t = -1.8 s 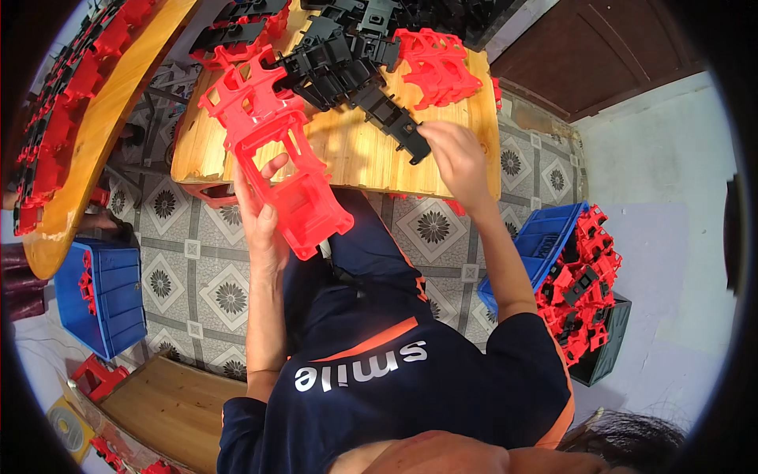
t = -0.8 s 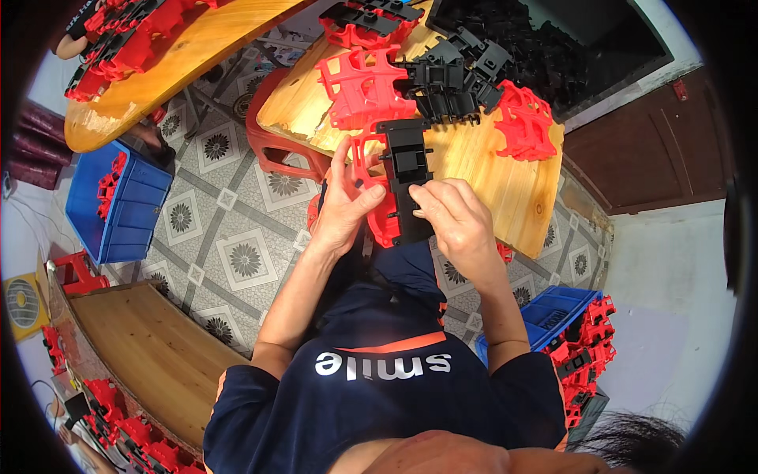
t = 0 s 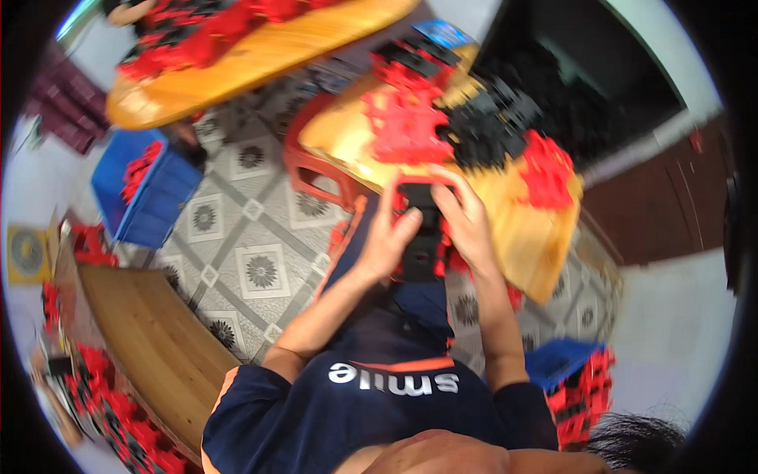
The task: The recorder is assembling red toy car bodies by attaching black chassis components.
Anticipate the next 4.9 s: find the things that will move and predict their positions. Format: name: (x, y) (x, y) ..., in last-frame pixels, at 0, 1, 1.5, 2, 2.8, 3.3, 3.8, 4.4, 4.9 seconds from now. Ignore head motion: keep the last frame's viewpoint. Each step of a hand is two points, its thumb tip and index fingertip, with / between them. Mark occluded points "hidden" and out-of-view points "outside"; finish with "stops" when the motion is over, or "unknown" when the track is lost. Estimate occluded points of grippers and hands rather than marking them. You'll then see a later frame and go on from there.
red toy car body: (422, 231) (92, 94) (140, 33) (140, 33) hidden hidden hidden hidden hidden
black chassis plate: (419, 231) (79, 87) (132, 28) (132, 28) hidden hidden hidden hidden hidden
assembled red and black toy car: hidden (147, 66) (147, 66) (144, 62) (123, 47) (123, 47) hidden hidden hidden
assembled red and black toy car: hidden (184, 45) (184, 45) (184, 45) (195, 36) (147, 71) (148, 54) stops
red toy car body: (407, 124) (407, 124) (407, 124) (407, 124) (407, 124) (407, 124) (407, 124) (415, 127) (440, 117)
black chassis plate: hidden hidden hidden hidden hidden hidden (482, 150) (490, 187) (496, 184)
left hand: (416, 211)/(394, 172) (83, 93)/(81, 98) (121, 37)/(136, 43) (154, 71)/(132, 56) (214, 47)/(183, 28) (162, 72)/(137, 53) (186, 46)/(157, 59) (416, 162)/(398, 123) (399, 147)/(387, 105)
right hand: (434, 190)/(433, 172) (404, 182)/(400, 156) (404, 169)/(404, 150) (413, 158)/(413, 141) (424, 167)/(423, 151) (444, 187)/(442, 170) (499, 209)/(507, 197) (496, 179)/(513, 167) (452, 155)/(454, 143)

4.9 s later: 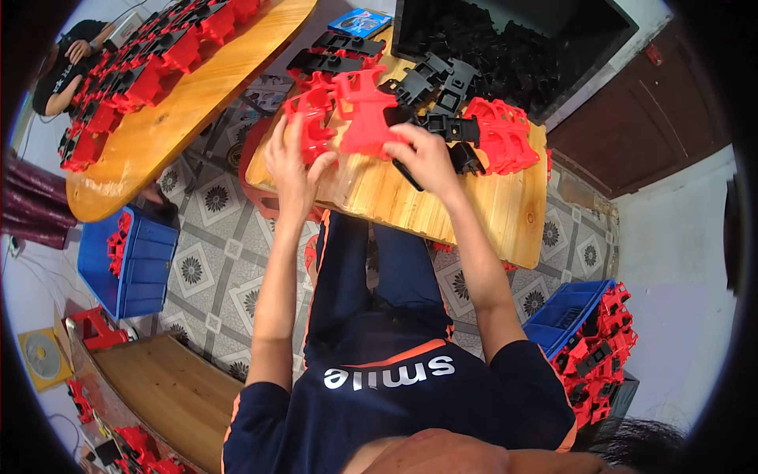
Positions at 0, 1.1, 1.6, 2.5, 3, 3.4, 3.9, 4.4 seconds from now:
red toy car body: (365, 113) (331, 213) (358, 223) (363, 229) (373, 231) (316, 207) (131, 114) hidden
black chassis plate: (441, 164) (486, 183) (476, 201) (382, 219) (377, 230) (313, 208) (115, 100) hidden
black chassis plate: (413, 87) (413, 87) (413, 87) (413, 87) (413, 87) (413, 87) (413, 87) (377, 106)
left hand: (331, 159)/(306, 122) (318, 239)/(302, 195) (330, 228)/(341, 201) (345, 226)/(346, 185) (361, 213)/(339, 177) (289, 219)/(234, 191) (88, 118)/(90, 119) (288, 109)/(250, 106)
right hand: (385, 149)/(385, 136) (463, 195)/(484, 165) (512, 213)/(514, 197) (391, 263)/(386, 243) (372, 196)/(373, 171) (343, 254)/(342, 181) (402, 223)/(397, 207) (397, 91)/(391, 81)

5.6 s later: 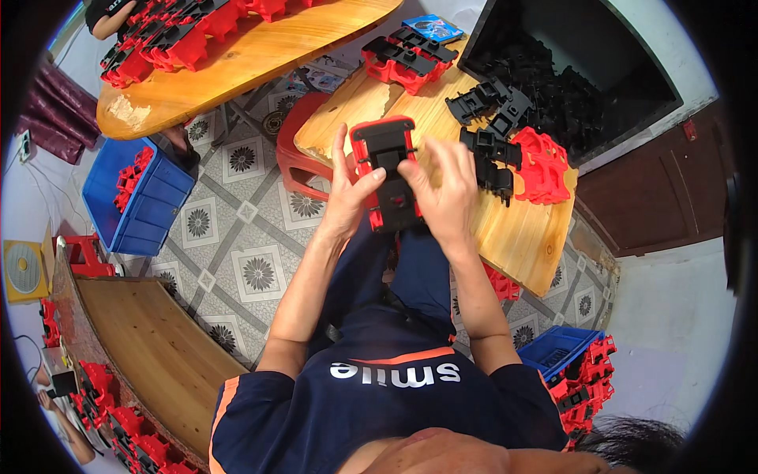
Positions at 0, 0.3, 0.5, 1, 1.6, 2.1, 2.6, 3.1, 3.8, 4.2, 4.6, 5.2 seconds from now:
red toy car body: (381, 175) (378, 182) (340, 169) (159, 86) hidden hidden hidden hidden hidden hidden hidden hidden
black chassis plate: (391, 175) (378, 182) (334, 174) (145, 72) hidden hidden hidden hidden hidden hidden hidden hidden
red toy car body: (540, 166) (540, 166) (540, 166) (540, 166) (540, 166) (540, 166) (555, 175) (538, 165) (355, 205) (360, 227) (354, 242) (405, 201)
red toy car body: (546, 168) (546, 168) (546, 168) (546, 168) (546, 168) (546, 168) (561, 181) (545, 168) (550, 159) stops
black chassis plate: hidden hidden hidden hidden (492, 176) (502, 192) hidden hidden (516, 169) (506, 178) (476, 198) (437, 190)
left hand: (381, 168)/(348, 128) (361, 162)/(333, 130) (333, 168)/(277, 133) (135, 64)/(134, 62) (425, 156)/(404, 113) (482, 224)/(497, 195) (546, 182)/(548, 150) (539, 143)/(529, 138) (356, 186)/(366, 176) (346, 223)/(356, 197) (342, 217)/(357, 207) (389, 196)/(383, 170)
right hand: (392, 168)/(418, 143) (394, 160)/(394, 124) (367, 209)/(373, 145) (426, 225)/(425, 197) (496, 195)/(510, 166) (519, 204)/(525, 196) (561, 181)/(566, 181) (564, 185)/(564, 174) (547, 166)/(545, 158) (520, 178)/(512, 157) (501, 197)/(491, 179) (453, 235)/(463, 210)

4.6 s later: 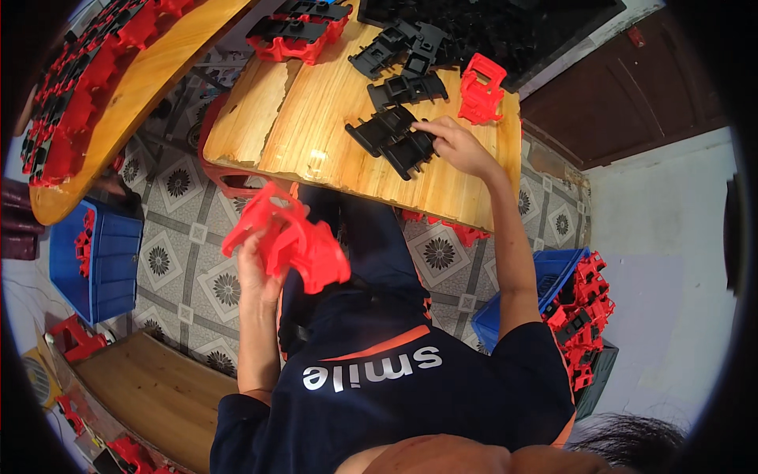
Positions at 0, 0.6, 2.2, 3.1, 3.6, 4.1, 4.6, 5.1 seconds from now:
red toy car body: (288, 239) (323, 181) (274, 154) (33, 207) (39, 179) hidden hidden hidden
red toy car body: (482, 89) (482, 89) (482, 89) (482, 89) (482, 89) (482, 89) (491, 86) (328, 197)
black chassis plate: (409, 152) (347, 163) (270, 155) (20, 206) (30, 169) hidden hidden hidden
left hand: (265, 219)/(280, 202) (301, 184)/(293, 155) (318, 186)/(228, 142) unknown
right hand: (436, 143)/(420, 127) (382, 204)/(385, 174) (324, 173)/(324, 131) (405, 166)/(398, 160) (406, 164)/(405, 157) (410, 132)/(420, 109) (472, 127)/(482, 121) (396, 77)/(416, 67)

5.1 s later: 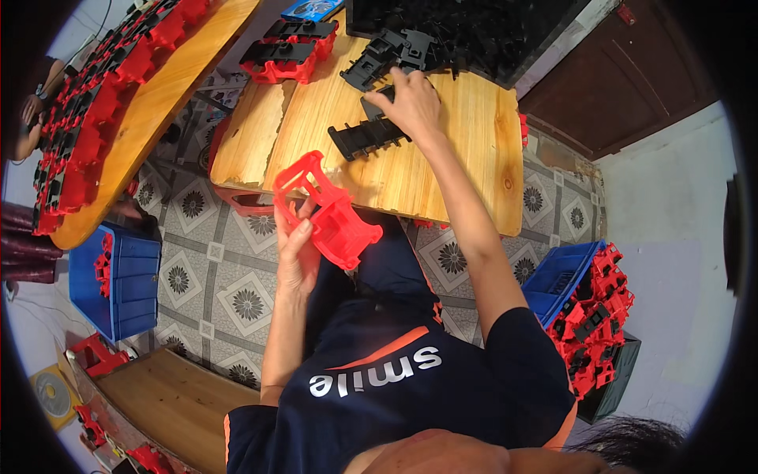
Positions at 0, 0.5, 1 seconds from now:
red toy car body: (326, 212) (309, 227) (322, 213)
black chassis plate: (388, 101) (455, 138) (455, 142)
left hand: (306, 223)/(287, 188) (280, 229)/(281, 203) (304, 215)/(284, 185)
right hand: (383, 87)/(402, 75) (466, 161)/(473, 147) (456, 132)/(448, 121)

